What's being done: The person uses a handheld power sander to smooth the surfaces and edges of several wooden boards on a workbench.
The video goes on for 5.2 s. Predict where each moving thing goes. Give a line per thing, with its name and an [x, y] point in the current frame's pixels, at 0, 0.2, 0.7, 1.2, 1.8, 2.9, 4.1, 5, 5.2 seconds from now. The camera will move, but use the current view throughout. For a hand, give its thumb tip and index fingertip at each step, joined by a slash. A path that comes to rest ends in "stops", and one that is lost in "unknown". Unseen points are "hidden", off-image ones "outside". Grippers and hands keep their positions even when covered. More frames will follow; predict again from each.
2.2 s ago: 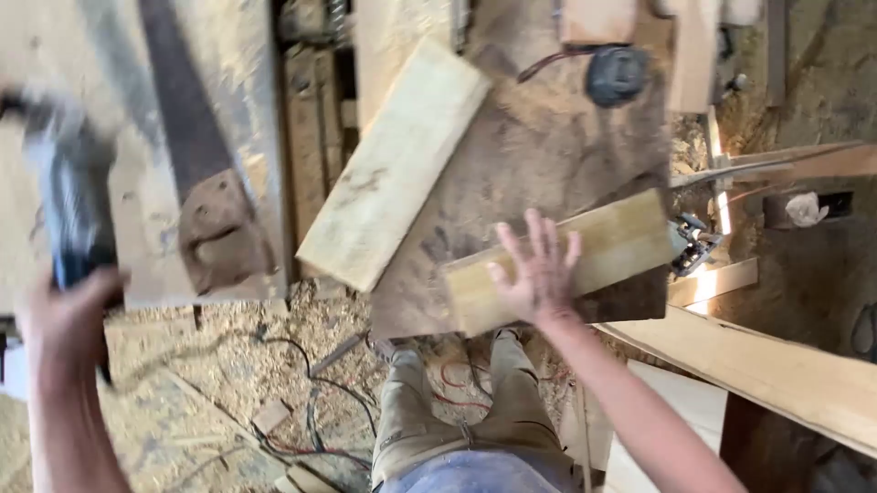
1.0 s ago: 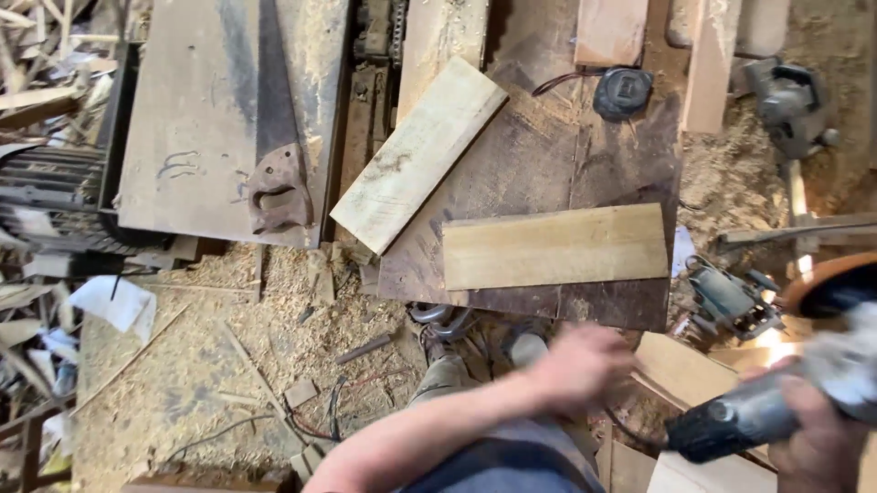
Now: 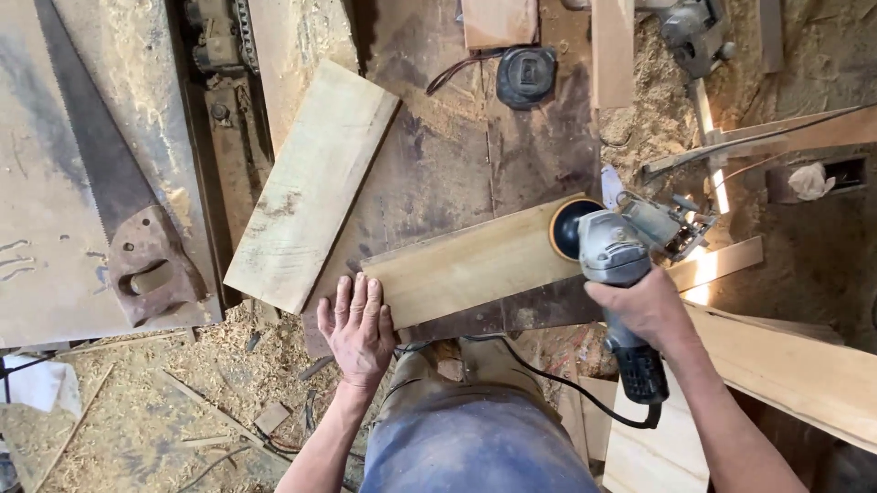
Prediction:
handheld power sander: [619, 281] [546, 284] [546, 276] [631, 275] [573, 298] [579, 312] [498, 286] [579, 310] [605, 327]
pale wooden board: [480, 262] [480, 263] [480, 261] [482, 263] [480, 263] [481, 261] [472, 241] [409, 195] [408, 202]
left hand: [385, 307]/[378, 280] [386, 306]/[381, 289] [391, 315]/[385, 305] [390, 315]/[386, 307] [387, 315]/[384, 307] [388, 316]/[383, 307] [392, 332]/[385, 331] [355, 305]/[351, 284] [376, 296]/[357, 296]
right hand: [587, 293]/[606, 279] [504, 310]/[534, 293] [506, 304]/[537, 275] [590, 286]/[614, 283] [533, 321]/[557, 315] [541, 338]/[564, 329] [462, 315]/[496, 291] [552, 327]/[570, 322] [577, 343]/[590, 343]

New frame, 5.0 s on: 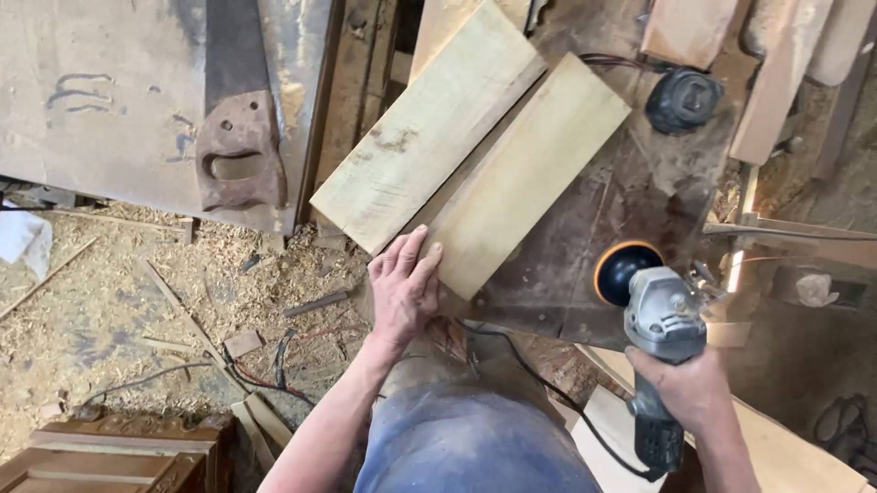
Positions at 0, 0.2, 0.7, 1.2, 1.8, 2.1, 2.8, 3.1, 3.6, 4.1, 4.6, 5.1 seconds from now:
handheld power sander: [662, 345] [676, 368] [692, 410] [552, 369] [597, 319] [584, 320] [551, 321] [580, 310] [723, 243] [676, 271] [587, 297] [520, 299]
pale wooden board: [518, 178] [524, 184] [548, 252] [584, 228] [583, 226] [580, 224] [580, 225] [581, 230] [584, 227] [586, 229] [581, 230] [579, 227]
left hand: [436, 268]/[442, 246] [471, 267]/[449, 260] [506, 305]/[500, 266] [518, 234]/[518, 223] [485, 236]/[484, 242] [476, 228]/[499, 236] [477, 224]/[500, 233] [477, 227]/[494, 235] [511, 240]/[510, 226] [505, 240]/[510, 227] [497, 342]/[488, 312] [483, 349]/[489, 316]
right hand: [630, 353]/[643, 353] [644, 374]/[654, 378] [658, 416]/[674, 413] [542, 407]/[556, 360] [574, 359]/[593, 330] [565, 360]/[585, 327] [521, 362]/[545, 330] [550, 337]/[576, 315] [695, 256]/[701, 242] [647, 292]/[660, 278] [564, 320]/[579, 312] [508, 324]/[520, 299]

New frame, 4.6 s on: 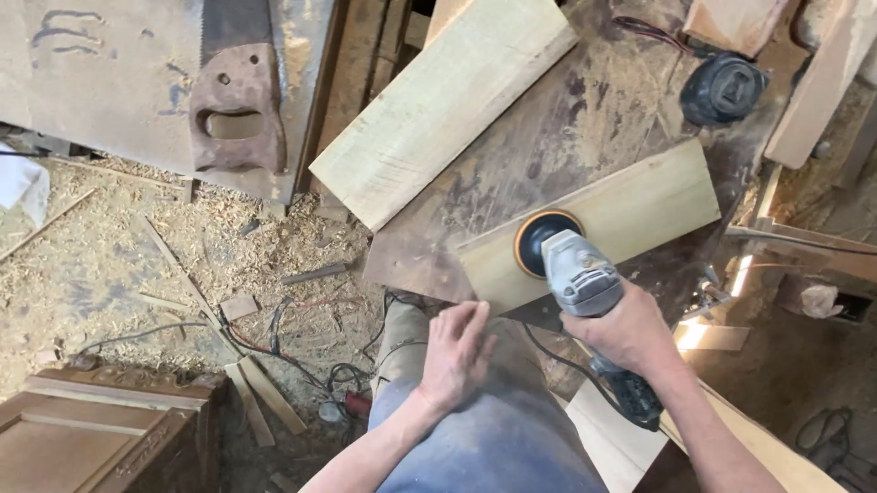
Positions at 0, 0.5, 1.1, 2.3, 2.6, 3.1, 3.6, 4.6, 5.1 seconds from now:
handheld power sander: [591, 297] [520, 294] [730, 236] [778, 342] [776, 416] [535, 330] [710, 244] [474, 335] [530, 317]
pale wooden board: [592, 226] [590, 222] [585, 224] [598, 234] [548, 272] [541, 264] [542, 267] [555, 259] [544, 278]
left hand: [492, 334]/[485, 304] [476, 339]/[486, 307] [468, 339]/[486, 305] [525, 309]/[542, 237] [470, 249]/[478, 253] [466, 339]/[467, 326] [471, 337]/[472, 358] [476, 341]/[473, 336] [465, 342]/[463, 339]
right hand: [564, 319]/[581, 313] [505, 319]/[520, 293] [696, 248]/[705, 244] [749, 334]/[754, 319] [737, 405]/[753, 396] [526, 360]/[541, 329] [680, 261]/[679, 248] [451, 371]/[485, 329] [504, 351]/[533, 321]

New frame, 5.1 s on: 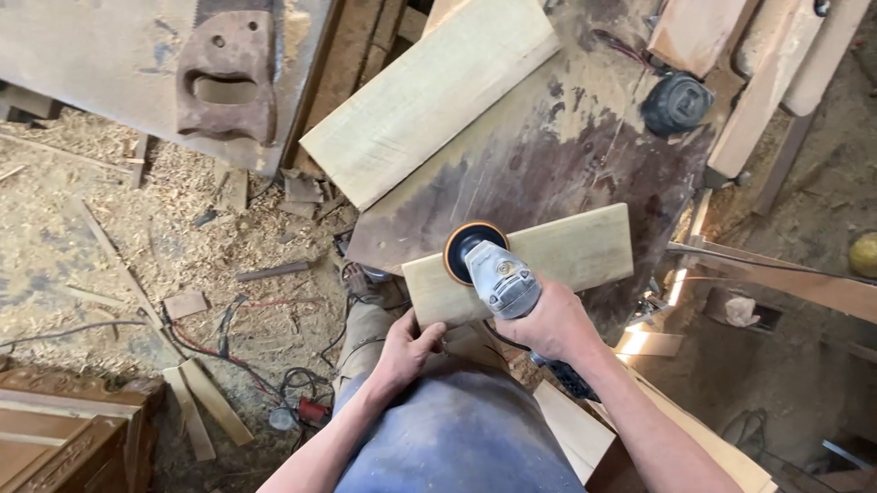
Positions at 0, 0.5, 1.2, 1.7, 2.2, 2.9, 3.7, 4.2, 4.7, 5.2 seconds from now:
handheld power sander: [511, 296] [628, 281] [631, 316] [545, 334] [639, 318] [552, 339] [718, 343] [688, 454] outside [586, 369]
pale wooden board: [519, 266] [513, 271] [522, 261] [521, 265] [524, 265] [523, 263] [519, 268] [542, 275] [564, 264] [545, 301]
left hand: [443, 326]/[441, 323] [440, 328]/[436, 327] [450, 313]/[437, 333] [440, 332]/[448, 325] [449, 329]/[451, 338] [437, 338]/[428, 356] [439, 367]/[438, 375] [487, 391]/[552, 339] [522, 291]/[601, 255] [485, 259]/[496, 229]
right hand: [487, 326]/[512, 301] [591, 297]/[609, 281] [593, 324]/[615, 314] [509, 360]/[533, 339] [606, 328]/[622, 323] [514, 357]/[539, 345] [687, 341]/[700, 335] [666, 440]/[669, 444] [653, 490]/[659, 490] [560, 389]/[570, 373]

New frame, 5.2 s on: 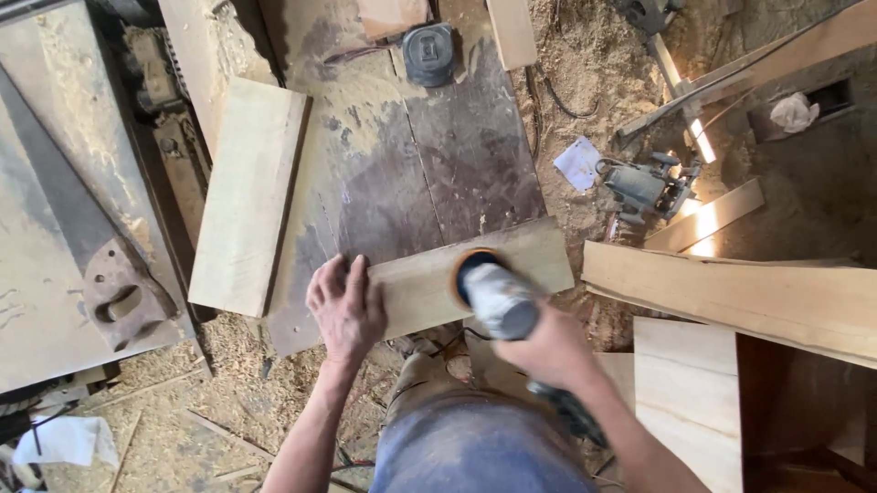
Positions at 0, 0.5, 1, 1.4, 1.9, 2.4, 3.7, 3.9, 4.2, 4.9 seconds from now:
handheld power sander: [513, 318] [583, 271] [588, 265] [532, 273] [543, 274] [707, 318] [655, 329] [644, 285] [630, 229] [622, 126]
pale wooden board: [456, 279] [453, 282] [451, 278] [437, 281] [439, 285] [466, 248] [577, 177] [573, 177] [567, 174] [564, 168]
left hand: [379, 283]/[364, 257] [371, 282]/[364, 260] [362, 280]/[362, 261] [347, 286]/[348, 261] [353, 285]/[350, 264] [383, 217]/[355, 194] [566, 122]/[558, 96] [560, 127]/[553, 99] [554, 126]/[543, 105] [536, 114]/[537, 108]
right hand: [489, 353]/[508, 329] [553, 289]/[571, 281] [556, 281]/[575, 278] [498, 297]/[522, 289] [514, 298]/[538, 293] [698, 314]/[684, 308] [647, 328]/[630, 334] [638, 285]/[619, 291] [624, 225]/[602, 234] [604, 137]/[603, 132]

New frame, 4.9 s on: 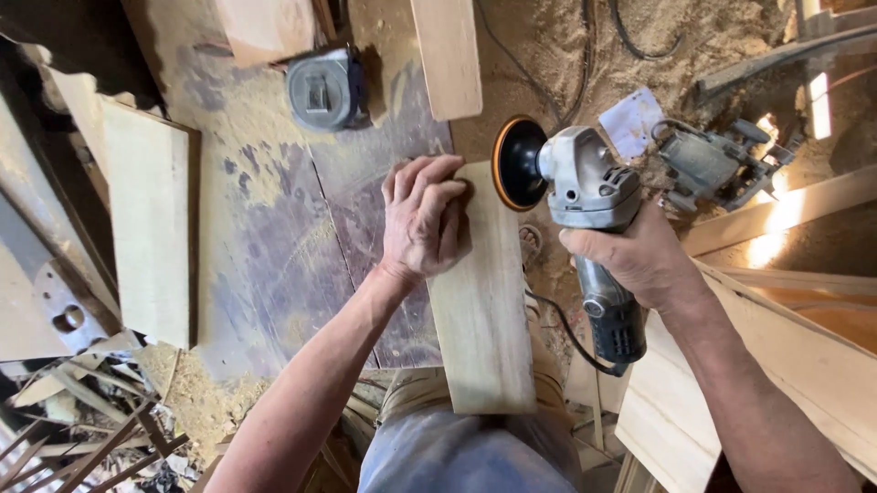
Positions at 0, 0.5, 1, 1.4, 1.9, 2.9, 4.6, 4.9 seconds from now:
handheld power sander: [593, 219] [598, 442] [585, 440] [597, 243] [603, 322] [577, 301] hidden hidden
pale wooden board: [480, 290] [475, 317] [469, 324] [480, 293] [500, 281] [486, 294] outside outside
pale wooden board with a dark knot: [149, 225] [149, 225] [149, 225] [149, 225] [149, 225] [149, 225] [149, 225] [249, 312]
left hand: [461, 203]/[465, 194] [450, 218]/[454, 208] [446, 216]/[449, 210] [447, 203]/[456, 201] [449, 199]/[458, 198] [444, 203]/[450, 203] [200, 303]/[134, 236] [274, 363]/[227, 322]
right hand: [560, 236]/[570, 217] [567, 456]/[575, 428] [557, 445]/[561, 440] [581, 234]/[556, 227] [601, 317]/[572, 325] [569, 291]/[546, 302] unknown

